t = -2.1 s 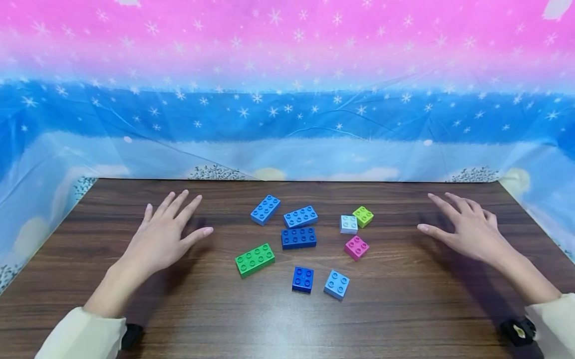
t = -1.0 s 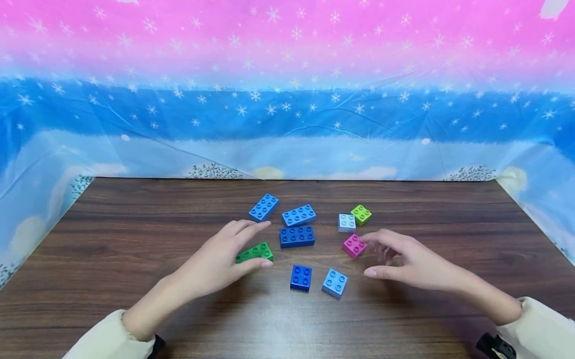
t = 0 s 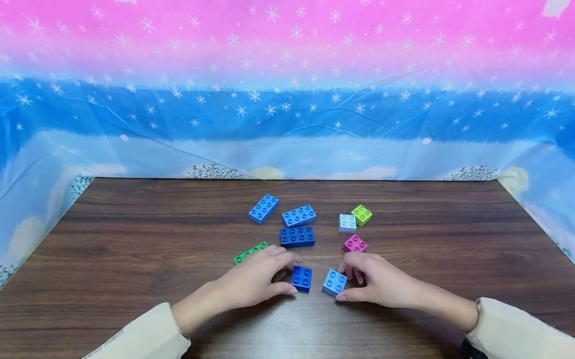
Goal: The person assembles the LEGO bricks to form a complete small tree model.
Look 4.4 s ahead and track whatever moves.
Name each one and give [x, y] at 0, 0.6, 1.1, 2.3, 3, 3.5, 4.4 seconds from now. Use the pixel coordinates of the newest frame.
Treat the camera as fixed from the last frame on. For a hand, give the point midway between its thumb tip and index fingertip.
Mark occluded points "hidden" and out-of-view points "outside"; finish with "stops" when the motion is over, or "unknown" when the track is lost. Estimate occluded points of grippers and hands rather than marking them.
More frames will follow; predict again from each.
dark blue 2x2 brick: [302, 278] [302, 279] [302, 279] [331, 275] stops
left hand: [294, 270] [294, 271] [293, 274] [320, 269] stops

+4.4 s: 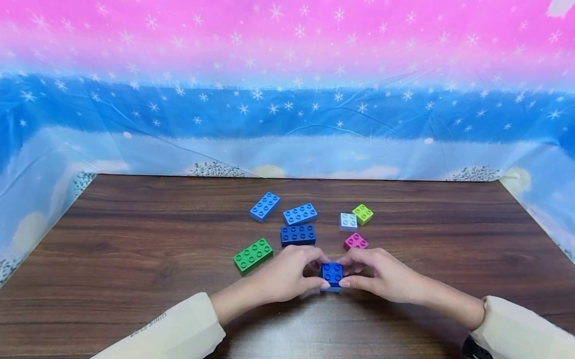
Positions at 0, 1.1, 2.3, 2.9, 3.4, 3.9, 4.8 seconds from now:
pink 2x2 brick: [356, 241] [356, 241] [356, 241] [356, 244] [356, 246] [352, 252] [336, 269]
right hand: [330, 271] [331, 272] [351, 240] [348, 240] [348, 244] [346, 249] [330, 266]

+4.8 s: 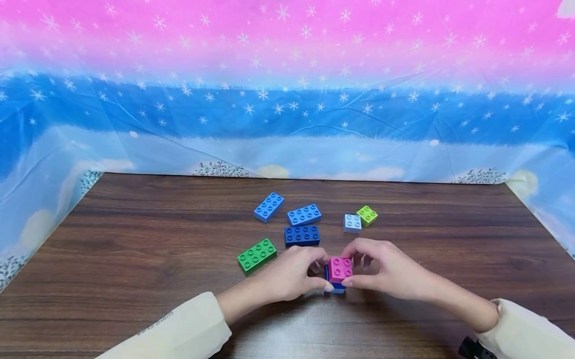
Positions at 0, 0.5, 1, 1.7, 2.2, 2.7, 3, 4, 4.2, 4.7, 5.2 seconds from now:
left hand: [325, 272] [326, 273] [330, 265] [327, 267] [327, 268] [326, 267] [326, 268] [270, 250] [258, 249] [256, 253] [259, 254]

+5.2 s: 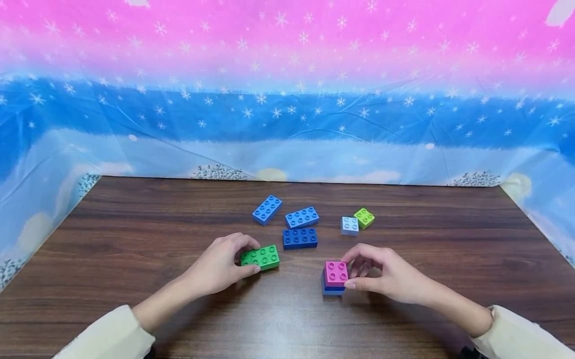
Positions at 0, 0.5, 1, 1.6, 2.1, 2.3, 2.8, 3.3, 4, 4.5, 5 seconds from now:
green 2x4 brick: [260, 259] [303, 261] [318, 264] stops
left hand: [257, 256] [297, 258] [312, 261] [314, 262] [314, 263] [313, 264] [313, 265] [313, 264] [306, 265] stops
right hand: [337, 269] [337, 269] [337, 270] [337, 269] [337, 269] [337, 269] [334, 266] [329, 261] [329, 263] [329, 263] [330, 250]

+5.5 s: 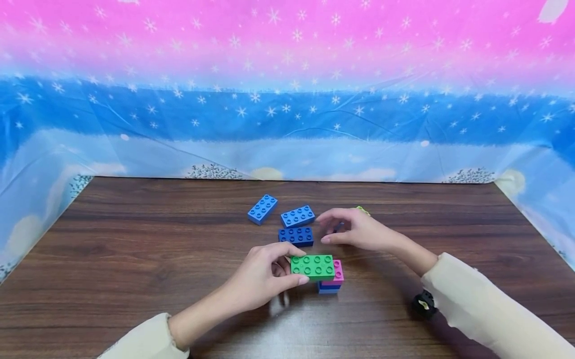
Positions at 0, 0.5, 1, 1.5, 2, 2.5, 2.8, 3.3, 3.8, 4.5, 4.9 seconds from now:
dark blue 2x4 brick: [296, 236] [295, 237] [305, 238] [311, 238] [354, 235] [356, 265] stops
right hand: [314, 228] [300, 232] [308, 235] [313, 234] [353, 234] [358, 261] stops

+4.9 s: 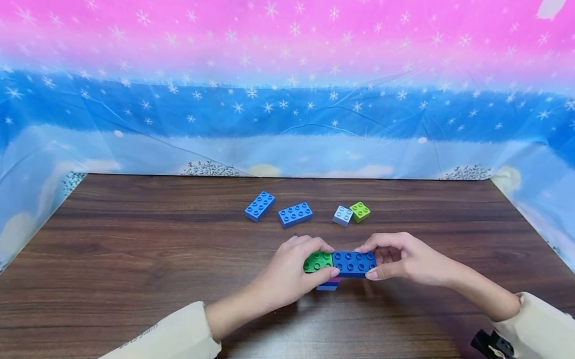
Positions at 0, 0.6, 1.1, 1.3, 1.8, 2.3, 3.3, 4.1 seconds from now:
left hand: [329, 258] [328, 259] [317, 260] stops
right hand: [354, 260] [354, 260] [353, 260] [352, 259] [353, 259] [352, 259] [310, 211] [306, 217]

